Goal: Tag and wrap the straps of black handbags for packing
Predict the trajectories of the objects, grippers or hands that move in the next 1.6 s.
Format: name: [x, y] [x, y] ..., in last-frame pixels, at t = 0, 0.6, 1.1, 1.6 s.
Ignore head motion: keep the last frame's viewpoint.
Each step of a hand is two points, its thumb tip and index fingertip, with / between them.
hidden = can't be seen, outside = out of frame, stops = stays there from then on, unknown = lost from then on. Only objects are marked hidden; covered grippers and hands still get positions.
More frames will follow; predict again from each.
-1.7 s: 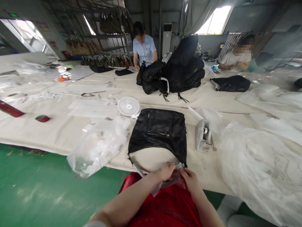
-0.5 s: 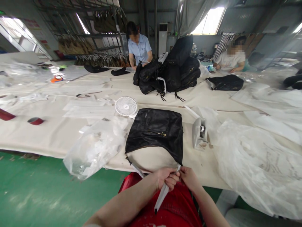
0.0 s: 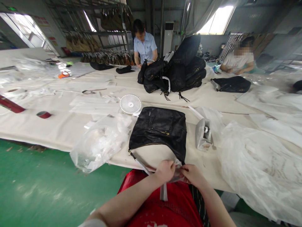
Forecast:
white wrapping strip: [164, 188] [177, 170] [167, 184] [169, 177]
left hand: [176, 163]/[177, 170] [175, 172]/[177, 171] [177, 170]/[175, 171] [171, 160]/[175, 177]
right hand: [179, 170]/[180, 175] [179, 165]/[179, 171] [177, 166]/[178, 173] [180, 160]/[178, 166]

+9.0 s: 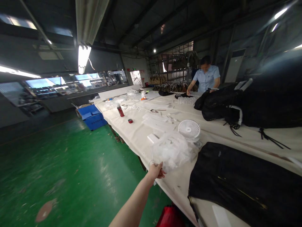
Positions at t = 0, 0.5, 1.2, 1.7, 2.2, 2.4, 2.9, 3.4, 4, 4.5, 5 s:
black handbag with gold zipper: [241, 183] [241, 183] [248, 185] [243, 183] [245, 188] [244, 189] [252, 189] [255, 190] [258, 189] [254, 185] [252, 185]
white wrapping strip: hidden hidden [186, 204] [202, 210] [199, 206] [206, 212] [217, 218] [226, 213] [242, 213] [228, 222] [227, 216]
left hand: [164, 159]/[164, 171] [171, 178]/[169, 170] [198, 187]/[196, 191] [205, 220]/[198, 215] [203, 213]/[197, 218] [208, 217]/[202, 218] [220, 224]/[212, 225] [230, 221]/[223, 223] [249, 214]/[238, 216] [246, 221]/[235, 221] [247, 205]/[243, 211]

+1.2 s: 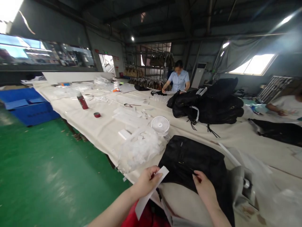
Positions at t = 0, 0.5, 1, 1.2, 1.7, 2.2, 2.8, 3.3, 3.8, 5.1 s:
white wrapping strip: [152, 191] [164, 193] [163, 190] [167, 193] [174, 195] [181, 190] [191, 186] [182, 195] [182, 192] [199, 175]
left hand: [163, 175]/[161, 179] [166, 200]/[161, 198] [165, 194]/[160, 200] [168, 196]/[164, 199] [176, 199]/[171, 202] [183, 194]/[179, 197] [195, 186]/[188, 189] [193, 191]/[186, 193] [194, 180]/[191, 185] [198, 174]/[198, 179]
right hand: [193, 176]/[192, 173] [192, 181]/[192, 180] [196, 192]/[195, 190] [191, 196]/[189, 194] [193, 192]/[193, 190] [190, 191]/[188, 193] [201, 179]/[197, 184] [199, 177]/[198, 183] [202, 180]/[202, 179] unknown

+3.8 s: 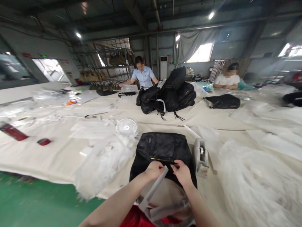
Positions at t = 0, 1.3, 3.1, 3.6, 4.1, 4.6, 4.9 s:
white wrapping strip: [156, 185] [170, 162] [169, 166] [169, 166] [170, 167] [169, 168] [163, 179]
left hand: [165, 168]/[164, 173] [169, 160]/[170, 165] [169, 168]/[169, 173] [171, 166]/[170, 173] [170, 169]/[171, 174] unknown

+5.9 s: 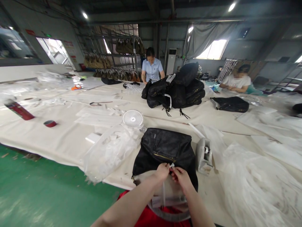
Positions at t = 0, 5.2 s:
black handbag with gold zipper: [166, 151] [183, 90]
right hand: [172, 167]/[171, 172] [163, 104]/[163, 106]

